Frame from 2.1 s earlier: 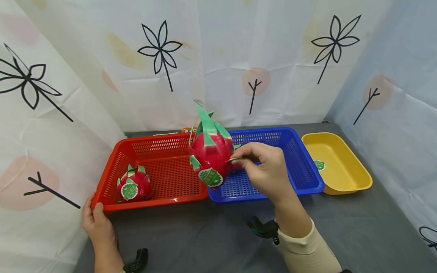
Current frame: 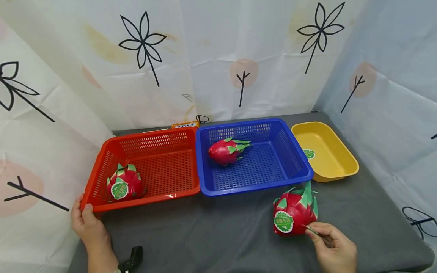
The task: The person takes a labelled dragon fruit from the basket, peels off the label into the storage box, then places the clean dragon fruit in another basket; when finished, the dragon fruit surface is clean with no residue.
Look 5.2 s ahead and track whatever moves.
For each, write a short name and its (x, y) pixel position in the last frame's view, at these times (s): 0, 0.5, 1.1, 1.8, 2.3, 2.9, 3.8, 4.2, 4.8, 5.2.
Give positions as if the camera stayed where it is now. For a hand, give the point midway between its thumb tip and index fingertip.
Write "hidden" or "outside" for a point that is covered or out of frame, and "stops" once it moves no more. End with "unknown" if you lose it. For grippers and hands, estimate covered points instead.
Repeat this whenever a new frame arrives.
red dragon fruit with green scales: (295, 212) (275, 208) (273, 208) (274, 207) (273, 206) (273, 206) (275, 208) (275, 208) (274, 204) (274, 204)
round green and white label: (283, 221) (263, 212) (263, 208) (263, 208) (263, 208) (263, 208) (263, 208) (263, 208) (261, 211) (262, 211)
left hand: (82, 200) (80, 201) (80, 203) (133, 176) (194, 168) (251, 196) (266, 210) stops
right hand: (309, 230) (282, 226) (281, 226) (279, 223) (279, 222) (278, 223) (285, 224) (276, 216) (268, 217) (266, 217)

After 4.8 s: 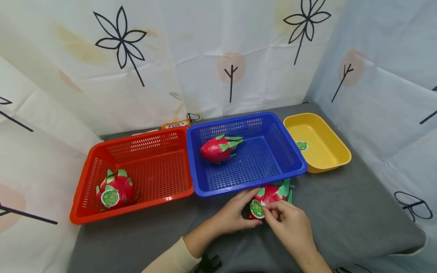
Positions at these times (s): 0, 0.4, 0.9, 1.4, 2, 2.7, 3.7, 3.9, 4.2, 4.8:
round green and white label: (257, 209) (257, 210) (258, 210) (286, 180) (325, 146) (317, 151) (312, 159) stops
right hand: (264, 214) (262, 214) (269, 208) (299, 181) (337, 146) (326, 150) (322, 147) (325, 141) (322, 140) (300, 157)

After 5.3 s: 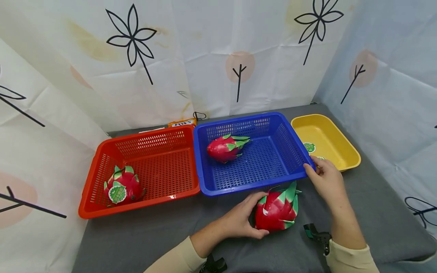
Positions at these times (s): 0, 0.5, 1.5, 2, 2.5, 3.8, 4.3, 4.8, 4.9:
red dragon fruit with green scales: (277, 211) (275, 214) (269, 218) (241, 166) (237, 161) (239, 170) stops
left hand: (268, 214) (266, 218) (250, 216) (229, 169) (229, 161) (229, 163) (196, 160) (130, 158) (114, 159)

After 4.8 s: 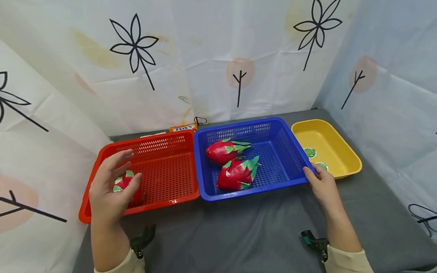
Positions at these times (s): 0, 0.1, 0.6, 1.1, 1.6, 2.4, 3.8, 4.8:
left hand: (130, 163) (115, 164) (70, 176) (82, 184) stops
right hand: (305, 165) (307, 165) (308, 164) (309, 163) (306, 163) (257, 141) (124, 184) (128, 191)

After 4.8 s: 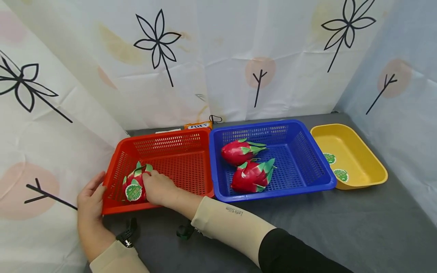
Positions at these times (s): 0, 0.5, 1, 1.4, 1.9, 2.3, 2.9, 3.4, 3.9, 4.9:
red dragon fruit with green scales: (137, 184) (140, 184) (137, 185) (136, 186) (136, 186) (137, 185) (137, 164) (143, 158) (185, 158) (287, 201)
right hand: (143, 186) (149, 190) (145, 193) (144, 177) (149, 185) (149, 189) (152, 162) (169, 154) (211, 156) (314, 198)

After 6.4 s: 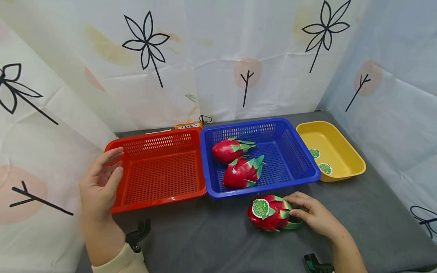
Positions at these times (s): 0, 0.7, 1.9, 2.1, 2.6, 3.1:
left hand: (116, 161) (235, 193) (262, 212) stops
right hand: (285, 206) (286, 208) (287, 211) (286, 212) (272, 211) (263, 212)

